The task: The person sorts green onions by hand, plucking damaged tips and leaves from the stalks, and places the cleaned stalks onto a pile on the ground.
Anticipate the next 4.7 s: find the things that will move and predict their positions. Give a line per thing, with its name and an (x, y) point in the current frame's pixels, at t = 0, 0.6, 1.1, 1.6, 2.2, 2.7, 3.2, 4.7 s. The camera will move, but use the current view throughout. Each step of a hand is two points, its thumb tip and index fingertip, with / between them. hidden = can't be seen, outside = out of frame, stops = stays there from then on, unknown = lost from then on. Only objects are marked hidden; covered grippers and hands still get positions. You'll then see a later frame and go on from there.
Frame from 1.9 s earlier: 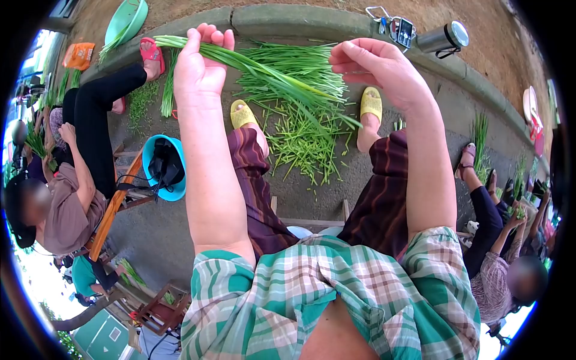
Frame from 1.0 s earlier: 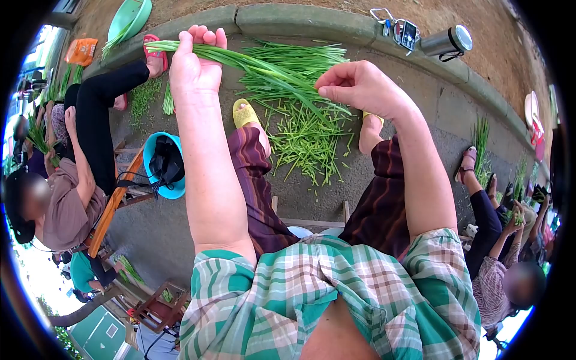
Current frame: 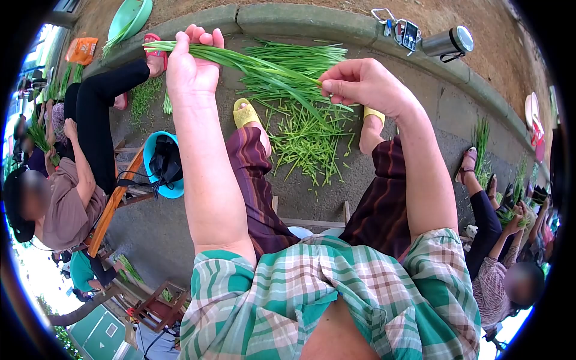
bunch of green onions: (241, 62) (240, 64) (239, 61) (213, 62) (384, 89) (366, 143) (363, 154) (317, 74)
left hand: (178, 35)/(194, 28) (175, 34)/(191, 26) (171, 40)/(185, 31) (141, 69)/(150, 59) (379, 109)/(378, 110) (378, 146)/(377, 146) (371, 156)/(372, 150) (331, 71)/(330, 40)
right hand: (326, 87)/(325, 85) (325, 84)/(326, 83) (335, 57)/(331, 61) (330, 88)/(319, 84) (331, 143)/(332, 144) (336, 76)/(336, 74) (335, 74)/(335, 67) (348, 44)/(343, 57)

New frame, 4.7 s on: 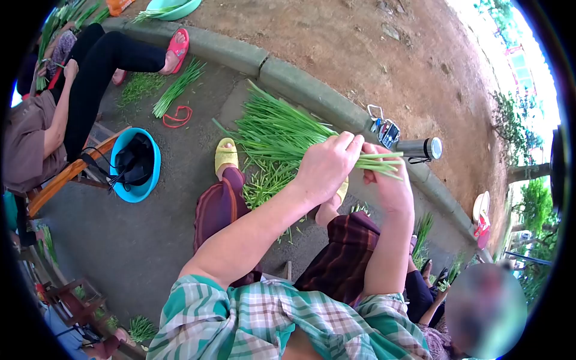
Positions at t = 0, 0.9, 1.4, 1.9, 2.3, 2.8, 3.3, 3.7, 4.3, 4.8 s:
bunch of green onions: (337, 155) (309, 124) (315, 126) (320, 128) (325, 130) (306, 124) (311, 130) (307, 125) (268, 109) (284, 116)
left hand: (348, 156)/(357, 136) (319, 87)/(314, 90) unknown
right hand: (368, 144)/(357, 149) (363, 149)/(353, 149) (344, 146)/(341, 142) (350, 143)/(350, 141) (360, 134)/(358, 134) (384, 125)/(380, 124) (335, 138)/(329, 137) (340, 137)/(335, 134) (328, 178)/(319, 174) (384, 133)/(375, 128)

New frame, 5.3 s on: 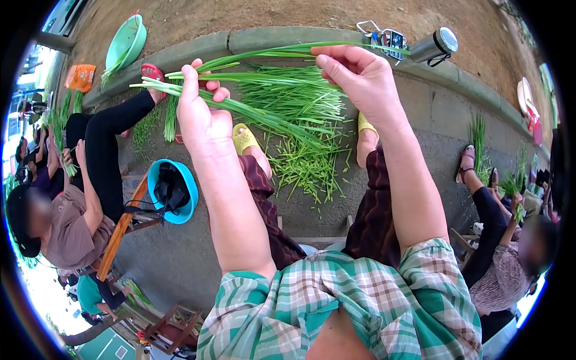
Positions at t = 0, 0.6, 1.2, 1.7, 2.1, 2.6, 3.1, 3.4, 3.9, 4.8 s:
bunch of green onions: (241, 93) (239, 95) (242, 92) (242, 92) (227, 92) (226, 90) (222, 91) (225, 89) (211, 90) (214, 93)
left hand: (183, 66)/(197, 62) (186, 66)/(198, 62) (185, 66)/(197, 64) (189, 64)/(203, 62) (163, 79)/(175, 72) (163, 78)/(174, 71) (166, 76)/(177, 69) (166, 76)/(177, 68) (143, 92)/(156, 79) (142, 96)/(153, 82)
right hand: (321, 62)/(317, 53) (325, 70)/(323, 64) (327, 71)/(329, 67) (334, 56)/(331, 55) (354, 52)/(346, 48) (328, 68)/(321, 68) (322, 84)/(320, 81) (323, 71)/(320, 72) (345, 48)/(337, 51) (346, 57)/(337, 54)

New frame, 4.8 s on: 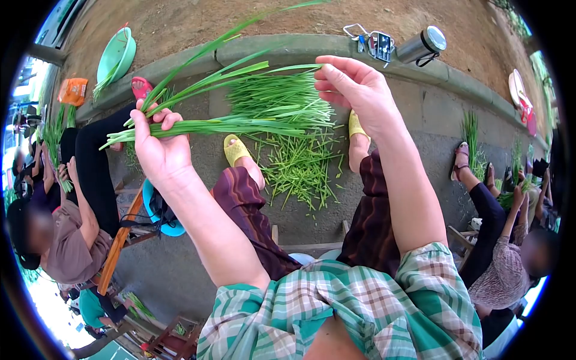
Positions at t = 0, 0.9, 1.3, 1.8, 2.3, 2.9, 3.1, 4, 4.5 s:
bunch of green onions: (200, 108) (193, 110) (205, 110) (258, 105) (256, 107) (242, 104) (239, 104) (261, 109) (435, 81)
left hand: (130, 114)/(140, 100) (124, 116)/(134, 104) (179, 81)/(184, 78) (246, 75)/(257, 73) (243, 74)/(259, 69) (219, 75)/(234, 69) (197, 79)/(219, 67) (219, 74)/(234, 71) (277, 73)/(278, 68)
right hand: (328, 65)/(320, 62) (352, 46)/(344, 47) (282, 134)/(278, 124) (278, 105)/(283, 118) (276, 106)/(288, 113) (273, 116)/(278, 102) (274, 118)/(280, 104) (257, 122)/(267, 104) (409, 76)/(419, 79)

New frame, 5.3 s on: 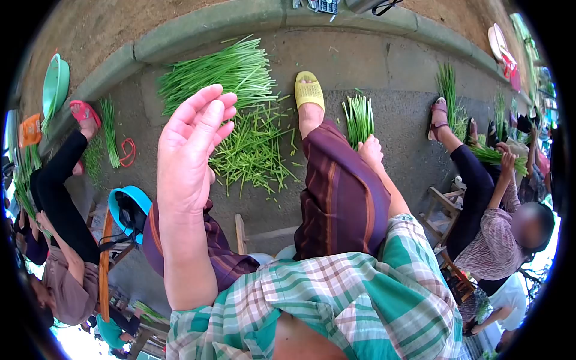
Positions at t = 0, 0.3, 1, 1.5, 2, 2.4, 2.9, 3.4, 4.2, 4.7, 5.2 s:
bunch of green onions: (362, 130) (334, 137) hidden hidden hidden hidden hidden hidden hidden hidden hidden
small bunch of green onion stalks: hidden hidden hidden (206, 72) (123, 133) (114, 132) (124, 127) (98, 136) (87, 144) (138, 101) (181, 172)
left hand: (214, 102)/(220, 89) (266, 144)/(267, 125) (253, 222)/(261, 192) (229, 202)/(241, 179) (103, 144)/(115, 129) (104, 142)/(110, 127) (116, 136)/(122, 123) (91, 138)/(99, 127) (75, 150)/(81, 137) (92, 141)/(67, 138) (195, 162)/(192, 161)
right hand: (360, 144)/(370, 138) (353, 100)/(357, 99) (245, 81)/(241, 79) (221, 82)/(227, 78) (135, 149)/(142, 139) (135, 144)/(139, 130) (141, 136)/(148, 133) (154, 116)/(161, 117) (173, 187)/(185, 143) (170, 103)/(180, 100) (219, 67)/(224, 79)

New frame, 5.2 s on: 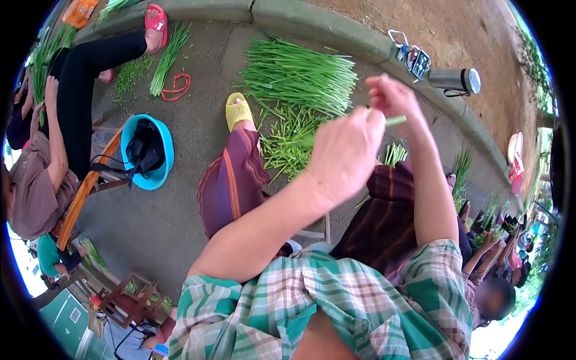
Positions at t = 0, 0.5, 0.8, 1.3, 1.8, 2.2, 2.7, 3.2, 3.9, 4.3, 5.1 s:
small bunch of green onion stalks: (351, 130) (390, 194) (391, 198) (391, 192) (382, 181) (344, 130) (377, 80) (344, 87) (347, 86) (343, 92) (333, 97)
left hand: (380, 131)/(371, 129) (415, 200)/(393, 200) (413, 196)/(388, 203) (410, 193)/(389, 198) (401, 184)/(384, 186) (372, 130)/(369, 114) (382, 89)/(382, 74) (351, 42)/(341, 48) (348, 42)/(342, 44) (349, 47)/(345, 51) (345, 53)/(335, 63)
right hand: (378, 78)/(367, 86) (346, 85)/(348, 81) (344, 75)/(349, 65) (350, 82)/(351, 76) (339, 83)/(337, 89) (355, 71)/(357, 84) (418, 84)/(405, 69) (359, 98)/(351, 84) (374, 89)/(357, 84) (357, 89)/(350, 78) (355, 84)/(358, 69)

